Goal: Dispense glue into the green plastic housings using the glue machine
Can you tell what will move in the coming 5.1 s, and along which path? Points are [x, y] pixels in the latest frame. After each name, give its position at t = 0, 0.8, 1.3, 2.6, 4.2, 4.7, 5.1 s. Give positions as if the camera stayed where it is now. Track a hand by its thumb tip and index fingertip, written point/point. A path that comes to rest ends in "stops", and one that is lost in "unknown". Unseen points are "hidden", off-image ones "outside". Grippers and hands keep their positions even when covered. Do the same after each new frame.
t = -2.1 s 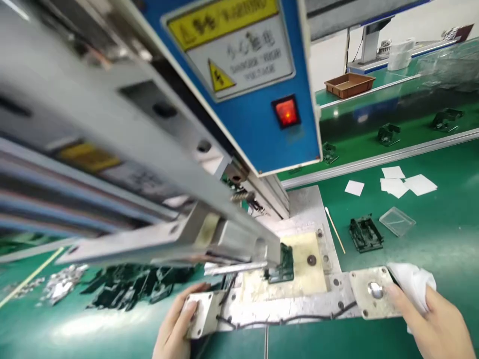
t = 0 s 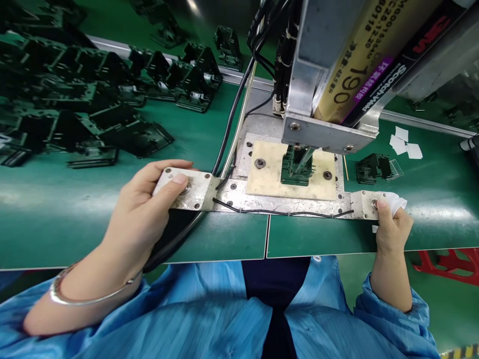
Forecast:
white wiping cloth: [395, 203] [395, 203] [395, 203] [392, 203] [375, 206] [377, 204] [384, 202]
right hand: [377, 200]/[376, 210] [376, 199]/[376, 212] [376, 199]/[375, 211] [375, 200]/[374, 210] [359, 204]/[360, 221] [363, 202]/[361, 218] [373, 199]/[365, 209]

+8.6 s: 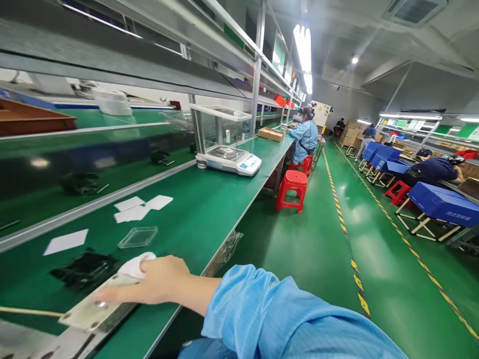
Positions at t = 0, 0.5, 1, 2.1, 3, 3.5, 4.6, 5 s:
white wiping cloth: [135, 266] [137, 266] [152, 272] [160, 270] [151, 266] [147, 269] [149, 268] [159, 264]
right hand: [88, 307]/[142, 285] [92, 311]/[146, 283] [119, 299]/[144, 295] [130, 294]/[160, 283] [131, 287]/[165, 279] [127, 289]/[163, 280] [122, 291]/[158, 282] [133, 288]/[164, 277]

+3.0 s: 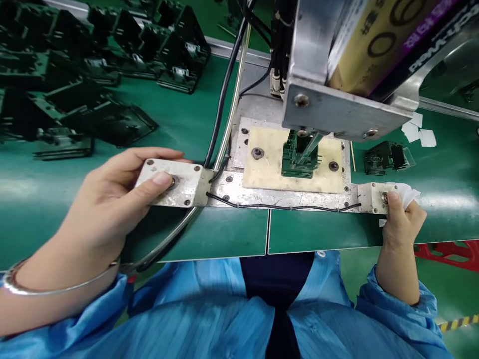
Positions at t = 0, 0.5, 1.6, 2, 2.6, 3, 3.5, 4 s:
green plastic housing: [300, 155] [300, 155] [300, 155] [300, 155] [300, 155] [300, 155] [300, 155] [293, 171]
right hand: [387, 193]/[387, 207] [388, 193]/[389, 207] [388, 191]/[383, 201] [384, 192]/[380, 198] [385, 192]/[383, 201] [386, 192]/[383, 202] [384, 192]/[382, 204] [380, 191]/[377, 199]

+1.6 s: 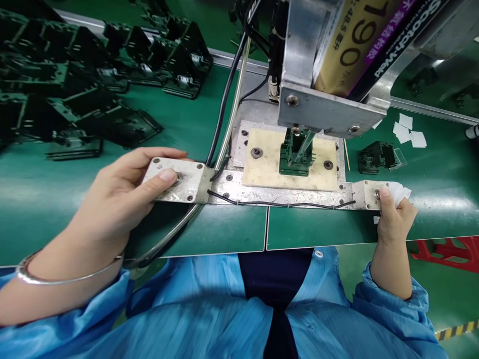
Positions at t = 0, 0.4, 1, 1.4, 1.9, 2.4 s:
green plastic housing: [296, 154] [296, 154] [296, 154] [296, 154] [296, 154] [289, 168]

